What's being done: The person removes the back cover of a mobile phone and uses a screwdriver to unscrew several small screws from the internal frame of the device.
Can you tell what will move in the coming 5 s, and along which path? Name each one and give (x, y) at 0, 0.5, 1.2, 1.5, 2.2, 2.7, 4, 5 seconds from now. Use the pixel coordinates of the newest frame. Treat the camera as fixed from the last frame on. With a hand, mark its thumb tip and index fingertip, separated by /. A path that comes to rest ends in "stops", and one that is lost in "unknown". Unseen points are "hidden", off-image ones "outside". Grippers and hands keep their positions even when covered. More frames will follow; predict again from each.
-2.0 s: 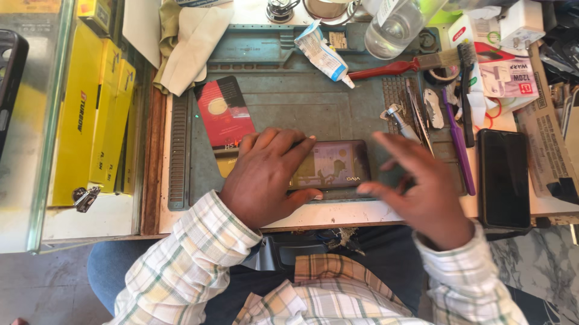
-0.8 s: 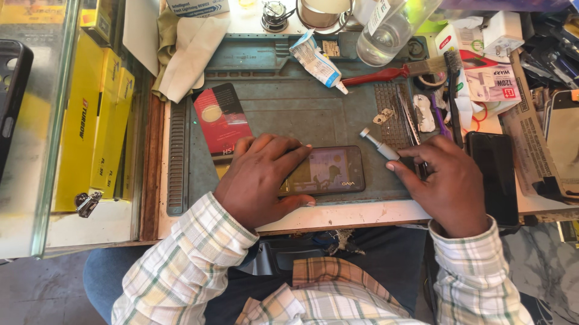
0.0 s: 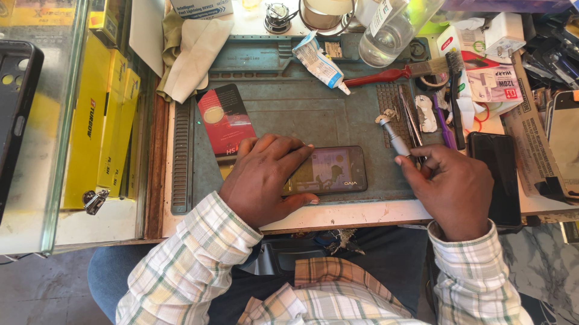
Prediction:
grey precision screwdriver: (399, 144) (394, 143) (412, 122) stops
dark blue Vivo back cover: (316, 171) (316, 171) (314, 170) (315, 171) (318, 172) (320, 173) (327, 173) (331, 175)
mobile phone body: (316, 172) (316, 171) (314, 171) (315, 173) (318, 174) (321, 174) (327, 174) (325, 179)
left hand: (312, 205)/(308, 147) (312, 204)/(309, 146) (286, 207)/(289, 139) (287, 195)/(290, 140) (291, 207)/(295, 145) (292, 204)/(297, 145) (299, 199)/(305, 140) (300, 204)/(306, 139)
right hand: (401, 161)/(416, 154) (391, 159)/(405, 141) (350, 200)/(355, 135) (350, 201)/(352, 138) (355, 199)/(368, 146) (356, 200)/(368, 143) (358, 185)/(367, 151) (344, 153)/(374, 164)

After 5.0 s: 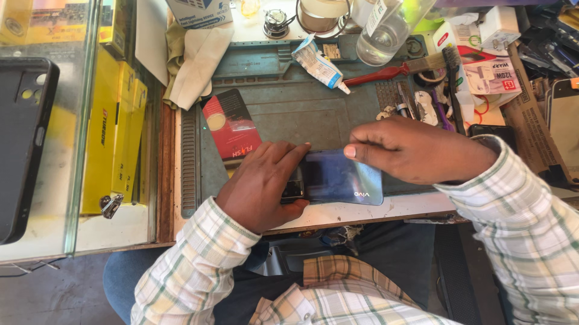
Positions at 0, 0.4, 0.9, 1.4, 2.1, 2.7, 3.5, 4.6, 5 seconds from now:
dark blue Vivo back cover: (332, 177) (335, 173) (334, 171) (336, 170) (333, 163) (301, 128) (299, 158) (243, 72) (246, 72)
left hand: (302, 205)/(306, 142) (301, 205)/(298, 147) (300, 206)/(292, 149) (299, 208)/(293, 149) (296, 207)/(284, 155) (290, 193)/(277, 149) (262, 162)/(266, 162) (267, 155)/(258, 146) (296, 206)/(284, 156)
right hand: (344, 154)/(374, 165) (350, 143)/(351, 150) (371, 144)/(354, 136) (395, 155)/(363, 133) (413, 244)/(336, 164) (331, 208)/(319, 146) (331, 163)/(354, 104) (297, 54)/(286, 34) (418, 86)/(417, 81)

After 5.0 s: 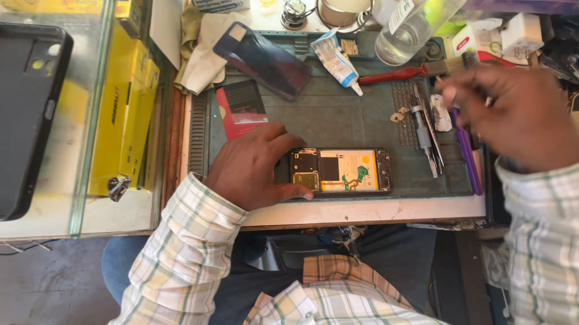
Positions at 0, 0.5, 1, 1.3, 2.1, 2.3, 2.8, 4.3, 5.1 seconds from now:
grey precision screwdriver: (423, 135) (411, 135) (443, 143) (428, 168) (412, 174) (413, 174) (417, 175) (413, 173) (408, 173)
right hand: (443, 89)/(442, 85) (410, 146)/(419, 139) (430, 151)/(466, 120) (411, 177)/(462, 138) (395, 186)/(433, 152) (395, 186)/(434, 152) (395, 182)/(424, 152) (397, 177)/(422, 139) (412, 178)/(419, 142)

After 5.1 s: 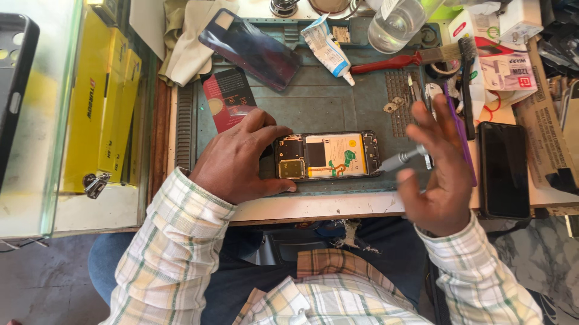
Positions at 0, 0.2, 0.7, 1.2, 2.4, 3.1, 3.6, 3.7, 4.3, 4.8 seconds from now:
grey precision screwdriver: (397, 161) (398, 160) (394, 158) (398, 158) (400, 155) (436, 144) (438, 129) (445, 130) (415, 159) (406, 162)
right hand: (404, 165)/(409, 128) (416, 164)/(408, 127) (388, 171)/(401, 131) (394, 164)/(401, 133) (379, 168)/(411, 117) (417, 147)/(437, 129) (426, 124)/(435, 123) (433, 127)/(438, 123) (391, 167)/(405, 151) (394, 174)/(411, 136)

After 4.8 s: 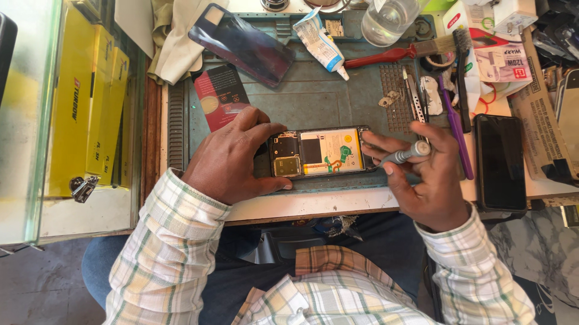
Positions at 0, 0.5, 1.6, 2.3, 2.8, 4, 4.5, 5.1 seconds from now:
grey precision screwdriver: (402, 156) (396, 154) (399, 155) (401, 154) (398, 153) (404, 146) (435, 134) (441, 124)
right hand: (391, 169)/(406, 130) (402, 161)/(407, 130) (418, 163)/(409, 122) (419, 157)/(412, 119) (410, 154)/(411, 117) (392, 159)/(419, 108) (420, 139)/(440, 118) (433, 119)/(441, 115)

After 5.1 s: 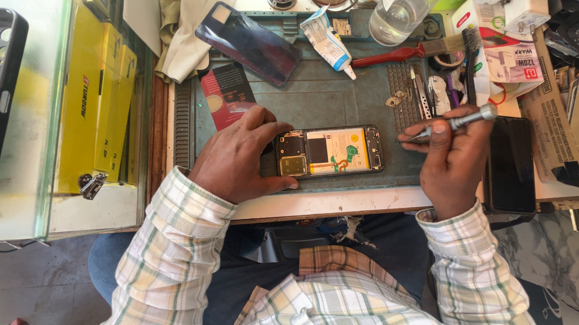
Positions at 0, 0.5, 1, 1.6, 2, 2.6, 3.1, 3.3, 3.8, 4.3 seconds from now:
grey precision screwdriver: (448, 125) (414, 119) (411, 128) (410, 132) (404, 128) stops
left hand: (290, 188)/(288, 127) (290, 191)/(289, 131) (291, 191)/(287, 132) (289, 190)/(287, 131) (292, 189)/(288, 130) (290, 190)/(288, 132) (290, 191)/(288, 132) (290, 190)/(288, 131) (290, 191)/(288, 132) (298, 188)/(287, 160)
right hand: (439, 121)/(448, 116) (396, 125)/(440, 86) (391, 133)/(426, 104) (382, 136)/(421, 105) (375, 143)/(415, 97) (386, 136)/(418, 91) (393, 134)/(414, 95) (400, 138)/(416, 98) (399, 132)/(423, 94) (402, 132)/(420, 94)

